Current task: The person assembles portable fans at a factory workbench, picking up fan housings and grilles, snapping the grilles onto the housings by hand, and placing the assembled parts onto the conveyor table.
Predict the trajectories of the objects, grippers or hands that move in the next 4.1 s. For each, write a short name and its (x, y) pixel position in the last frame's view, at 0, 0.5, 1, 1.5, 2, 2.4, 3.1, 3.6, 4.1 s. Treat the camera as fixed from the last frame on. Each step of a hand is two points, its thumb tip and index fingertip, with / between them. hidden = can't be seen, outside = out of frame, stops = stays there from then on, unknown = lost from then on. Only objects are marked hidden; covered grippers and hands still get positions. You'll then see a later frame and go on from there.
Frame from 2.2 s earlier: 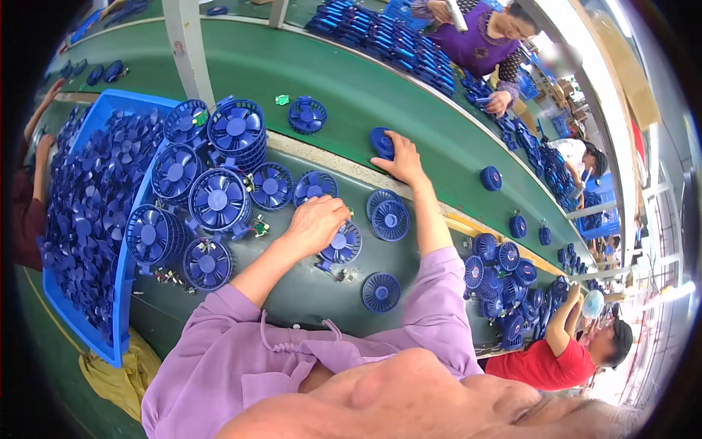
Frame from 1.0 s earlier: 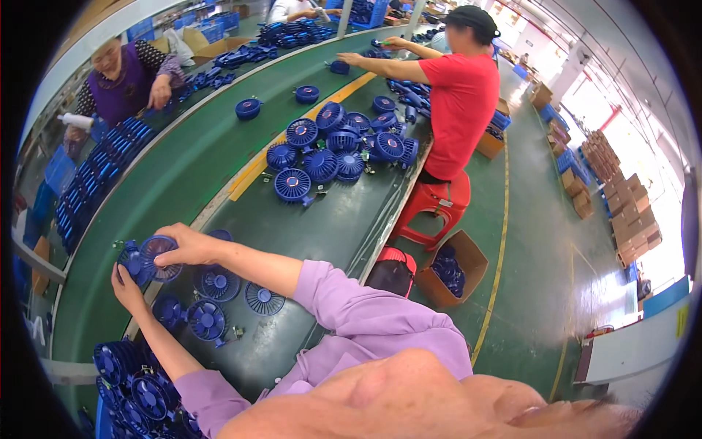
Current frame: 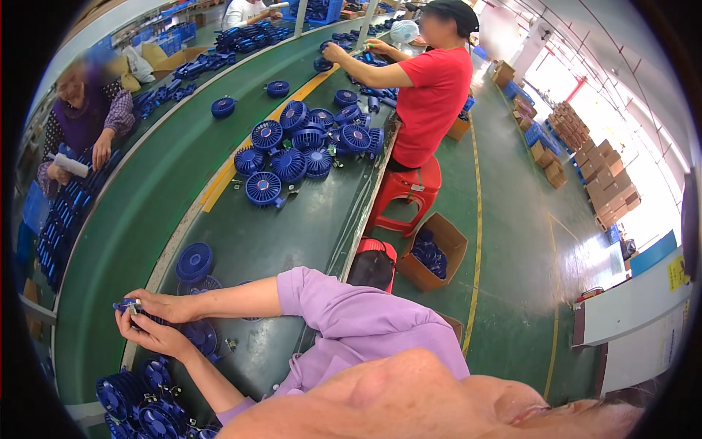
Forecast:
blue round fan grille: (129, 304) (121, 280) (192, 148) stops
blue fan housing with blades: (128, 306) (125, 280) (203, 211) stops
blue round fan grille: (194, 260) (194, 260) (186, 279) (197, 268) (278, 252) (278, 250) (278, 250) (271, 260) (227, 265)
blue fan housing with blades: hidden hidden (160, 338) (163, 338) (123, 290) hidden hidden (131, 299) (171, 318)
left hand: (131, 317)/(124, 308) (148, 301)/(131, 297) (154, 332)/(140, 321) (154, 318)/(149, 313) (127, 287)/(123, 287) (146, 241)/(145, 235) (126, 266)/(133, 247) (116, 282)/(126, 259) (142, 310)/(152, 286)
right hand: (140, 306)/(126, 302) (141, 277)/(135, 253) (203, 285)/(178, 261) (208, 272)/(189, 247) (281, 260)/(269, 237) (274, 256)/(264, 235) (273, 256)/(262, 234) (275, 260)/(264, 241) (223, 262)/(212, 232)

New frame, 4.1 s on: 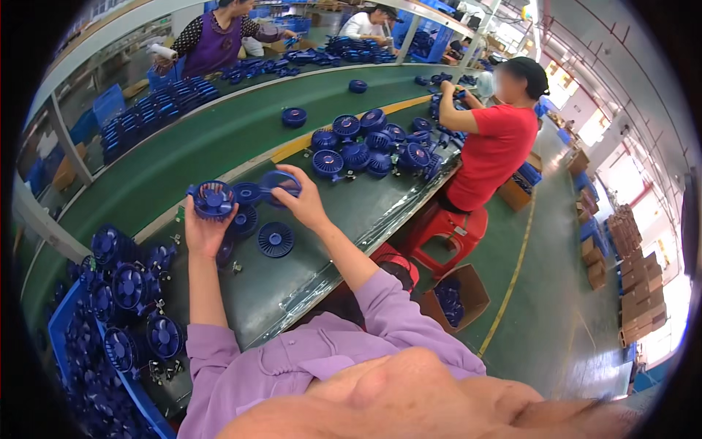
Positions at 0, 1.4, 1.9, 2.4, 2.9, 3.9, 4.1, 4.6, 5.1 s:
blue round fan grille: (280, 188) (203, 162) (274, 113) stops
blue fan housing with blades: (213, 200) (201, 164) (275, 115) stops
blue round fan grille: (246, 194) hidden (248, 193) (238, 200) (240, 178) (224, 165) (212, 165) (203, 170) (209, 166)
blue fan housing with blades: (160, 259) (160, 259) (160, 259) (160, 259) (160, 259) (194, 183) (199, 180) (196, 165) (203, 169)
left hand: (187, 196)/(206, 185) (211, 218)/(195, 206) (231, 227)/(223, 216) (236, 224)/(227, 214) (194, 225)/(195, 207) (180, 188)/(189, 181) (179, 186)/(198, 175) (187, 185)/(198, 179) (202, 187)/(197, 185)
right hand: (274, 194)/(278, 169) (205, 185)/(206, 163) (245, 191)/(245, 171) (248, 214)/(235, 193) (241, 190)/(239, 182) (224, 176)/(221, 165) (215, 180)/(214, 155) (203, 206)/(200, 169) (222, 175)/(221, 154)

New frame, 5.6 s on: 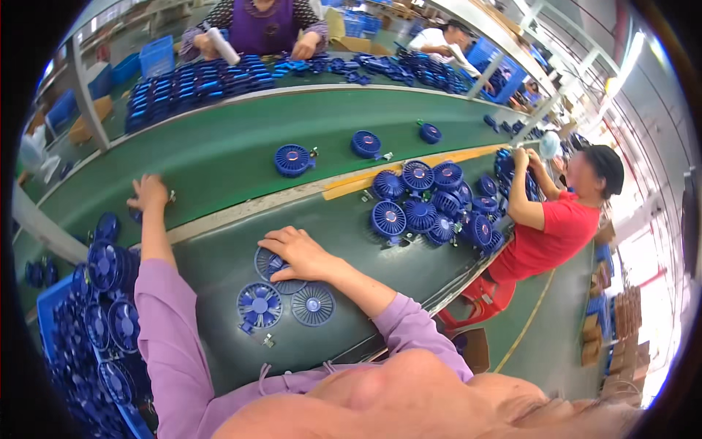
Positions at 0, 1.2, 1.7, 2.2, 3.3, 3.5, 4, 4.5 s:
blue round fan grille: (286, 272) (237, 208) (239, 212) (238, 219) (340, 162) stops
blue fan housing with blades: (143, 209) (228, 208) (230, 214) (229, 220) (340, 165) stops
blue round fan grille: (271, 260) (271, 260) (271, 260) (271, 260) (293, 260) (294, 242) (243, 194) (231, 204)
blue fan housing with blades: (107, 227) (107, 227) (107, 227) (107, 227) (186, 201) (199, 197) (214, 196) (222, 216)
left hand: (154, 186)/(154, 177) (214, 203)/(235, 192) (217, 205)/(232, 194) (209, 205)/(214, 189) (187, 193)/(176, 179) (194, 194)/(182, 176) (206, 185)/(203, 185) (212, 192)/(228, 188)
right hand: (273, 277)/(260, 241) (239, 226)/(253, 212) (231, 229)/(239, 193) (227, 246)/(232, 191) (286, 266)/(287, 240) (282, 238)/(288, 219) (245, 196)/(249, 192) (229, 215)/(227, 191)

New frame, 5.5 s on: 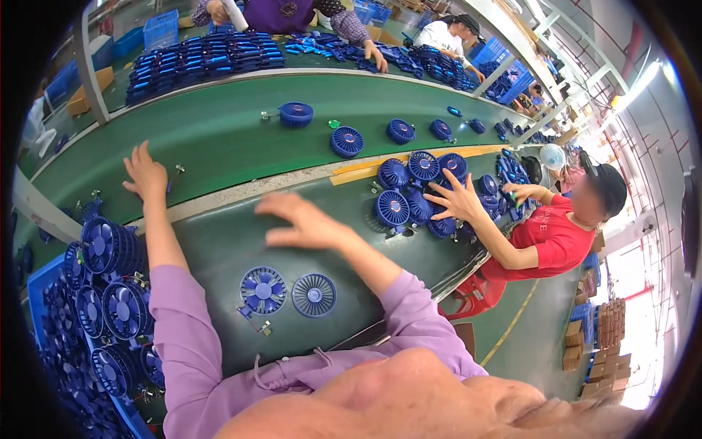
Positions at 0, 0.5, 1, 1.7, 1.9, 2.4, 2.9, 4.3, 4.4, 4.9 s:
blue round fan grille: (314, 295) (314, 295) (314, 295) (314, 295) (319, 290) (248, 183) (226, 193) (355, 119) stops
blue fan housing with blades: (160, 187) (180, 179) (205, 176) (206, 185) (222, 177) (235, 192) (219, 197) (353, 122) stops
blue fan housing with blades: (263, 290) (265, 287) (255, 247) (251, 235) stops
left hand: (149, 163)/(145, 143) (171, 163)/(166, 162) (207, 193)/(203, 173) (175, 187)/(197, 172) (193, 184)/(209, 168) (199, 181)/(225, 168) (192, 183)/(217, 171) (179, 343)/(242, 341) (186, 358)/(247, 359) (201, 316)/(209, 270)
right hand: (274, 243)/(261, 209) (287, 313)/(253, 273) (268, 271)/(256, 236) (315, 306)/(296, 264) (319, 309)/(300, 277) (239, 177)/(240, 149) (217, 225)/(215, 168) (280, 163)/(281, 156) (283, 161)/(284, 154) (287, 161)/(287, 153)

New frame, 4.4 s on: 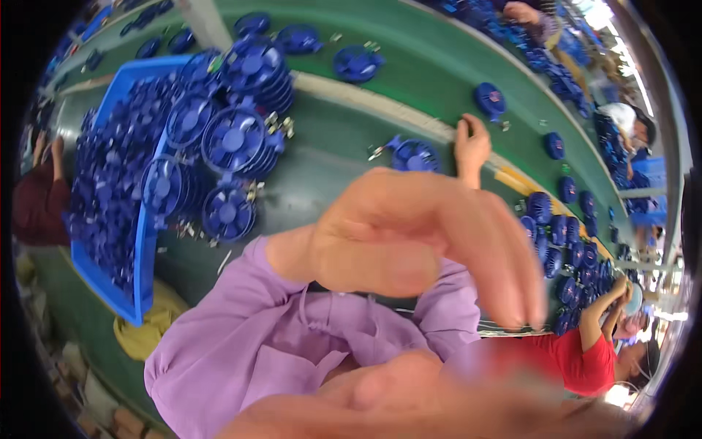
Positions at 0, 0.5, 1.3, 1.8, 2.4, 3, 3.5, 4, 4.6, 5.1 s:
blue fan housing with blades: (356, 63) (356, 63) (356, 63) (356, 63) (356, 63) (431, 72) (390, 48) (353, 14) (342, 66) (317, 143)
blue fan housing with blades: (298, 40) (298, 40) (298, 40) (298, 40) (298, 40) (298, 40) (382, 51) (345, 21) (324, 79) (304, 161)
blue fan housing with blades: (252, 24) (252, 24) (252, 24) (252, 24) (252, 24) (252, 24) (252, 24) (252, 24) (301, 94) (287, 179)
left hand: (430, 252)/(494, 293) (467, 214)/(517, 179) (456, 201)/(482, 175) (448, 204)/(472, 186) (309, 142)/(327, 125) (199, 154)/(210, 128) (401, 98)/(412, 94) (383, 185)/(387, 175) (391, 185)/(396, 176) (386, 218)/(391, 215)
right hand: (459, 120)/(462, 115) (460, 122)/(464, 116) (460, 122)/(463, 117) (456, 122)/(459, 117) (472, 129)/(474, 125) (421, 109)/(442, 85) (386, 74)/(401, 51) (349, 45)/(366, 18) (374, 89)/(391, 52) (351, 142)/(370, 89)

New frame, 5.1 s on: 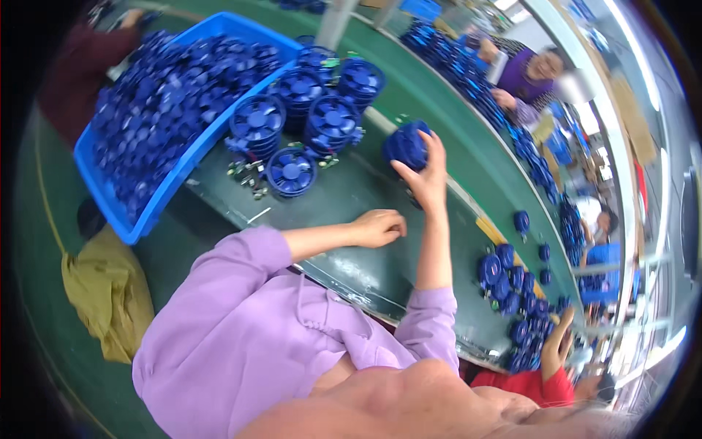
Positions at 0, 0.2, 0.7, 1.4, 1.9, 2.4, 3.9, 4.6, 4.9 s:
blue fan housing with blades: (430, 192) (430, 192) (435, 190) (389, 151) (389, 151) (389, 151) (364, 173) (295, 138) (295, 135)
blue fan housing with blades: (411, 143) (397, 145) (391, 146) (391, 146) (391, 146) (391, 146) (349, 178) (293, 152) (294, 150)
blue fan housing with blades: (403, 148) (390, 151) (385, 154) (385, 154) (385, 154) (385, 154) (336, 186) (291, 165) (292, 165)
blue fan housing with blades: (394, 153) (383, 156) (378, 161) (378, 161) (378, 161) (378, 161) (324, 192) (290, 177) (291, 177)
blue fan housing with blades: hidden hidden hidden (383, 87) (428, 99) (399, 142) (375, 167) (295, 122) (297, 121)
left hand: (395, 232)/(399, 231) (384, 241)/(387, 240) (386, 238)/(389, 237) (381, 245)/(386, 245) (381, 239)/(387, 239) (383, 240)/(388, 240) (296, 204)/(289, 175) (272, 149)/(259, 114) (269, 147)/(270, 119)
right hand: (395, 163)/(422, 132) (381, 163)/(407, 134) (421, 193)/(445, 180) (398, 111)/(404, 97) (422, 129)/(431, 123) (390, 181)/(419, 147) (331, 217)/(359, 170) (302, 185)/(322, 144) (305, 191)/(319, 152)

